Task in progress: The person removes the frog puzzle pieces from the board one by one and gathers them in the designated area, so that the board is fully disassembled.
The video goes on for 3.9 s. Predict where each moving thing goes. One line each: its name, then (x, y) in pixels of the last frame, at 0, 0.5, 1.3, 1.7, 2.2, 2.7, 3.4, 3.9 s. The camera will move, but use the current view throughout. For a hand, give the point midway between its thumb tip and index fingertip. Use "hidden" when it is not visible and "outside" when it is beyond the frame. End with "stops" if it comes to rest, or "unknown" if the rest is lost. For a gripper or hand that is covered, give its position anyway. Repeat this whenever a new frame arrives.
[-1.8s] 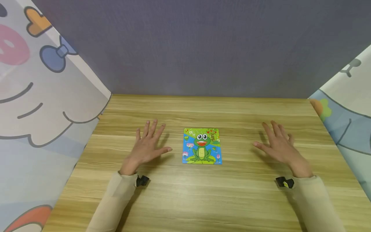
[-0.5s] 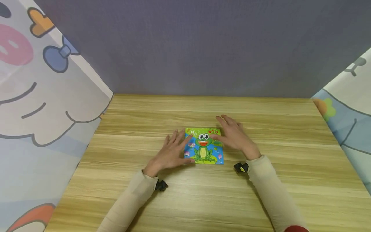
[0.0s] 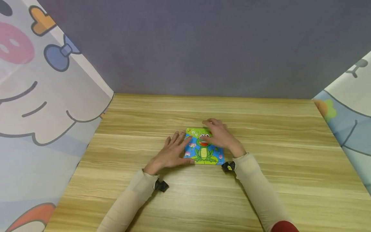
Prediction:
right hand: (201, 131) (194, 134) (191, 135) (191, 136) (191, 136) (191, 136) (193, 133) (195, 132)

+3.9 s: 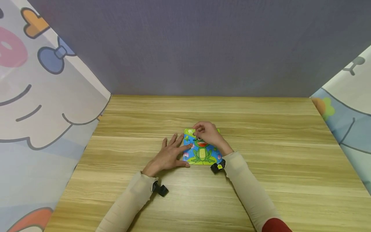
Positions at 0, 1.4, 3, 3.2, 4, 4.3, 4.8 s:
green and blue corner puzzle piece with white flower: (192, 133) (240, 130) stops
right hand: (192, 132) (246, 127) (247, 125) (241, 123) (205, 131) (196, 136) (193, 139)

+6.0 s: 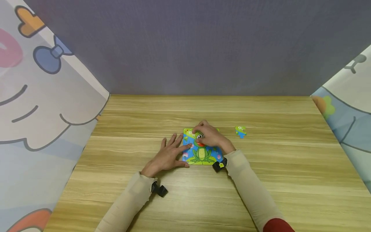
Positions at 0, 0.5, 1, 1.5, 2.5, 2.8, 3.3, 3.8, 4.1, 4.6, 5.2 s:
puzzle piece with frog eyes: (200, 135) (200, 135) (200, 135) (201, 135) (202, 135) (202, 136) (203, 135) (214, 132) (226, 131) (250, 132) (258, 133)
right hand: (193, 138) (194, 139) (194, 138) (195, 137) (199, 134) (201, 133) (206, 131) (219, 128) (232, 127) (258, 127) (266, 128)

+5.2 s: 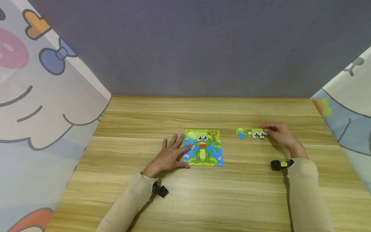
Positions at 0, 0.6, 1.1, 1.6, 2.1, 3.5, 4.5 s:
right hand: (266, 129) (265, 128) (265, 128) (255, 124) (225, 129) (208, 145) (208, 139)

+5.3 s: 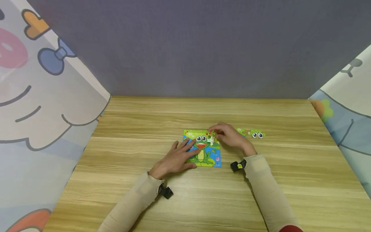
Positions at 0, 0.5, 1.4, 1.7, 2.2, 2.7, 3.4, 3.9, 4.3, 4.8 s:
green corner puzzle piece with fruit tree: (212, 138) (214, 137) (251, 127) (264, 128) (275, 133) (275, 135) stops
right hand: (212, 135) (215, 134) (257, 122) (272, 123) (285, 128) (282, 131) (281, 130) (281, 130) (281, 130) (270, 120)

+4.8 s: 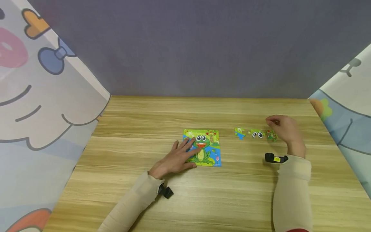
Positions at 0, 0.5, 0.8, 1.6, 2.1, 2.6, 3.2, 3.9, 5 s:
blue puzzle piece with pink lotus: hidden hidden (189, 148) (189, 148) (190, 147) (189, 147) (189, 147) (191, 147) (233, 146)
left hand: (199, 159) (197, 158) (194, 159) (190, 166) (186, 168) stops
right hand: (270, 120) (234, 125) (216, 134) (192, 148) (191, 148) (191, 148) (191, 148) (194, 146) (241, 145)

